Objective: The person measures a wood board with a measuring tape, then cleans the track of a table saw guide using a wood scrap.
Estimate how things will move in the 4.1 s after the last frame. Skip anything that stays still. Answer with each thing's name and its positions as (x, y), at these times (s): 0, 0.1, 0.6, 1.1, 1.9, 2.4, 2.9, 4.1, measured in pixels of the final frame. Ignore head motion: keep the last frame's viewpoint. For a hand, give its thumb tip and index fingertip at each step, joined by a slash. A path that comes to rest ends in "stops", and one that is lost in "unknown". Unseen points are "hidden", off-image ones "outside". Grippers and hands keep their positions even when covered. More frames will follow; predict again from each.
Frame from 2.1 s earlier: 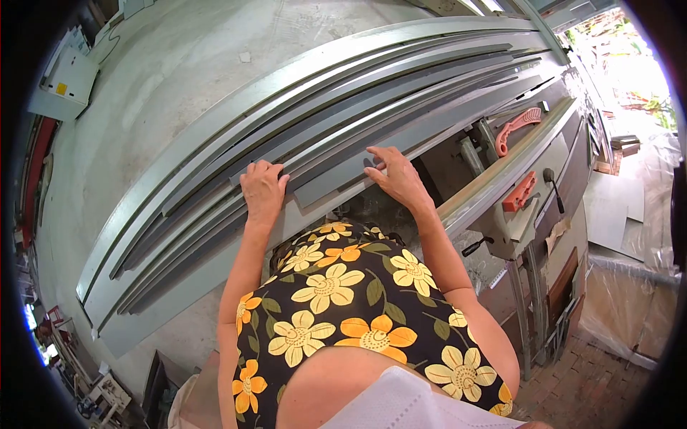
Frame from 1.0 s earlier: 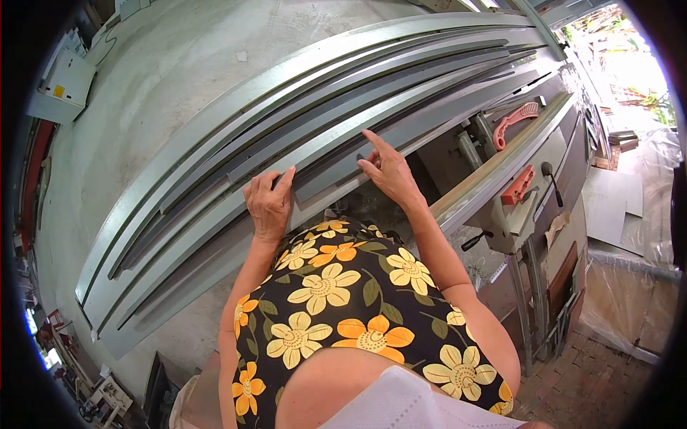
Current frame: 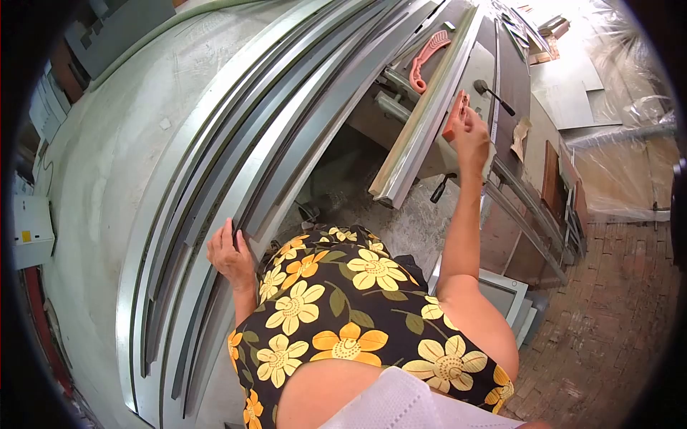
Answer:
flat wood scrap: (471, 135) (472, 133) (485, 123) (312, 122) (276, 171) (278, 184) (273, 195) (287, 157)
long thin gray strip: (255, 172) (256, 172) (259, 170) (245, 191) (237, 214) stops
left hand: (239, 233)/(229, 219) (239, 232)/(228, 219) (243, 219)/(232, 212) (216, 266)/(206, 259) (211, 294)/(200, 289) stops
right hand: (453, 122)/(465, 110) (472, 131)/(487, 124) (485, 132)/(492, 130) (339, 131)/(337, 114) (306, 173)/(297, 160) (307, 176)/(298, 164) (303, 186)/(293, 174) (313, 159)/(307, 145)

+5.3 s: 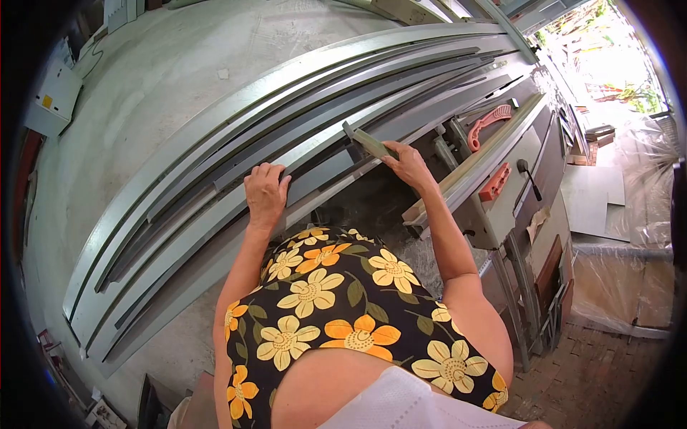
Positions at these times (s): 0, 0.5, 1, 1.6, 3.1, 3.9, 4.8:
flat wood scrap: (371, 145) (347, 171) (390, 145) (387, 153) (388, 146) (380, 149) (399, 129)
long thin gray strip: (304, 163) (292, 179) (293, 177) (290, 175) (281, 177) stops
left hand: (287, 179)/(281, 169) (244, 225)/(239, 216) (223, 241)/(217, 231) (242, 231)/(233, 217) (232, 224)/(219, 222) (222, 222)/(214, 233) (224, 220)/(217, 231)
right hand: (385, 157)/(384, 143) (367, 178)/(359, 164) (403, 157)/(400, 145) (401, 166)/(395, 152) (398, 158)/(397, 146) (394, 160)/(390, 148) (406, 143)/(405, 131)

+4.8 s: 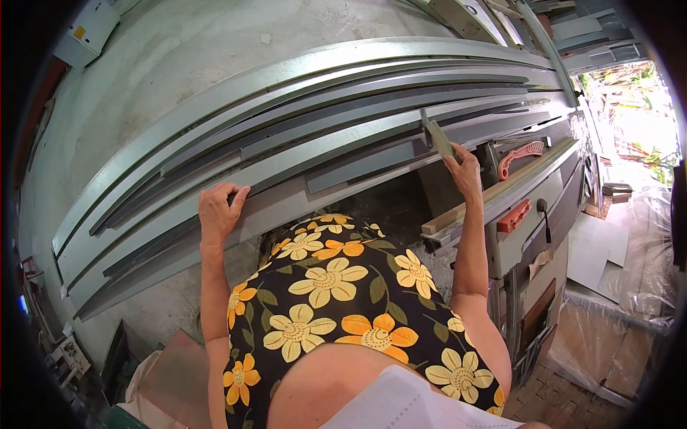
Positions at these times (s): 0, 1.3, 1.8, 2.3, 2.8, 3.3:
flat wood scrap: (440, 140) (458, 137) (431, 137) (427, 141) (442, 154) (420, 156)
long thin gray strip: (319, 157) (276, 177) (235, 199) (242, 191) (317, 152) (331, 145)
left hand: (248, 189)/(236, 197) (209, 203)/(196, 219) (186, 215)/(176, 233) (178, 212)/(169, 231) (253, 194)/(242, 186) (278, 184)/(272, 172)
right hand: (444, 156)/(445, 144) (460, 154)/(462, 143) (436, 150)/(433, 137) (433, 155)/(431, 139) (445, 158)/(442, 150) (424, 173)/(427, 161)

